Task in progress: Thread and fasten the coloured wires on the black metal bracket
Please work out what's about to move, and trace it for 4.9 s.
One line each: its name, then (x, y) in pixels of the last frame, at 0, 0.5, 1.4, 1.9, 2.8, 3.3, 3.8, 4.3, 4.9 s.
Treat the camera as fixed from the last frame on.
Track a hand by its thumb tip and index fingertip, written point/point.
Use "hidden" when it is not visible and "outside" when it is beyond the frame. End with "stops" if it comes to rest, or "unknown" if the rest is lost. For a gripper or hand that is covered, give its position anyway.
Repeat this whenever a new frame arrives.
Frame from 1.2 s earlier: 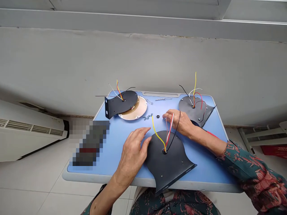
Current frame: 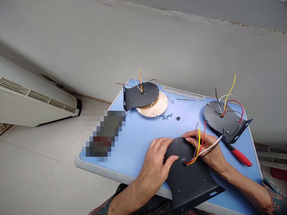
black metal bracket with coloured wires: (188, 170) (187, 172) (190, 175) (190, 174) (189, 176) (189, 175) (189, 175) (188, 177) (188, 177)
left hand: (175, 154)/(175, 142) (148, 168)/(150, 156) (161, 179)/(164, 159) (173, 180)/(164, 160) (171, 180)/(164, 160) (171, 181)/(168, 162) (170, 181)/(168, 161) (167, 180)/(167, 160) (165, 177)/(168, 160)
right hand: (187, 139)/(184, 139) (187, 138)/(186, 139) (186, 140)/(185, 141) (185, 138)/(183, 140) (184, 139)/(181, 141) (183, 139)/(182, 141) (182, 140)/(181, 141) (184, 142)/(183, 143) (191, 145)/(189, 144)

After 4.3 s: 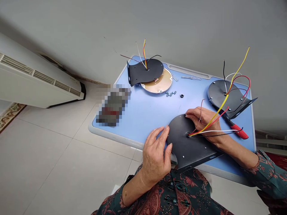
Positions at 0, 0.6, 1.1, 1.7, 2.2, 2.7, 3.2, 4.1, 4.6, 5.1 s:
right hand: (187, 115)/(185, 117) (193, 118)/(192, 117) (192, 119)/(191, 118) (203, 111)/(204, 115) (193, 117)/(191, 118) (195, 117)/(192, 117) (195, 117)/(192, 117) (212, 123)/(211, 125) (216, 140)/(213, 144) (214, 139)/(213, 144)

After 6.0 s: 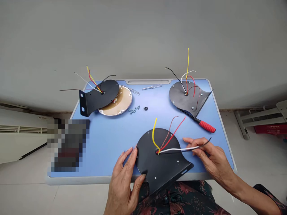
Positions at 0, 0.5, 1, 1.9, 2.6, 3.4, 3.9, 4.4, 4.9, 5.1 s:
left hand: (141, 172)/(136, 152) (144, 173)/(138, 152) (146, 174)/(137, 153) (151, 173)/(136, 154) (150, 177)/(136, 153) (150, 177)/(136, 153) (149, 177)/(136, 153) (149, 180)/(140, 156) (144, 174)/(142, 157) (142, 172)/(137, 153)
right hand: (193, 148)/(190, 150) (195, 173)/(196, 183) (194, 169)/(194, 178) (193, 164)/(192, 170) (193, 165)/(192, 171) (193, 168)/(191, 174) (193, 171)/(190, 178) (192, 170)/(191, 178) (193, 167)/(194, 175) (194, 160)/(194, 165)

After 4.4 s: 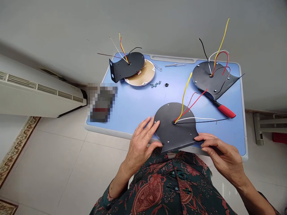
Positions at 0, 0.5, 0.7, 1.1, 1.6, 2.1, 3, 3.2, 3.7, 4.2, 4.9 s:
black metal bracket with coloured wires: (175, 127) (176, 127) (176, 127) (178, 121) (180, 119) (177, 124) (175, 122) (175, 121) (175, 122) (176, 124) (176, 125)
left hand: (163, 144)/(160, 121) (159, 138)/(161, 123) (158, 136)/(157, 118) (159, 123)/(161, 106) (166, 98)/(169, 92) (182, 98)/(187, 97) (163, 136)/(151, 109) (163, 134)/(153, 105) (163, 131)/(155, 106) (160, 132)/(155, 112) (162, 135)/(160, 115)
right hand: (204, 145)/(203, 149) (205, 143)/(205, 148) (207, 138)/(207, 141) (207, 132)/(207, 135) (210, 124)/(206, 129) (212, 128)/(208, 133) (208, 127)/(204, 135) (208, 128)/(205, 136) (205, 136)/(201, 142) (206, 142)/(200, 146) (208, 142)/(201, 148)

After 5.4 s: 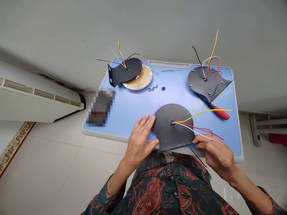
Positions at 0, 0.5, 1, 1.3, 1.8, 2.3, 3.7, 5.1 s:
black metal bracket with coloured wires: (173, 127) (174, 127) (173, 127) (173, 127) (173, 128) (173, 128) (174, 131) (170, 99)
left hand: (158, 136)/(156, 118) (157, 135)/(160, 118) (156, 135)/(160, 118) (156, 135)/(160, 118) (156, 135)/(159, 117) (155, 135)/(159, 117) (155, 135)/(159, 119) (157, 111)/(149, 115)
right hand: (206, 143)/(197, 151) (205, 145)/(196, 150) (202, 147)/(195, 152) (204, 147)/(195, 152) (203, 147)/(195, 153) (202, 149)/(194, 153) (200, 157)/(189, 155) (182, 90)/(190, 90)

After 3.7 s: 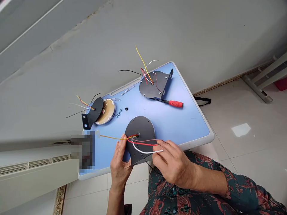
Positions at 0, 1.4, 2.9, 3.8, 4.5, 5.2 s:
black metal bracket with coloured wires: (140, 140) (113, 120) (139, 137) (138, 138) (136, 141) (143, 140)
left hand: (135, 150)/(125, 137) (104, 136)/(116, 138) (136, 150)/(129, 141) (121, 150)/(109, 134) (124, 158)/(111, 145) (135, 169)/(124, 155)
right hand: (158, 156)/(154, 158) (116, 108)/(118, 107) (160, 136)/(162, 136) (165, 139)/(162, 144) (163, 153)/(157, 160) (169, 147)/(162, 154)

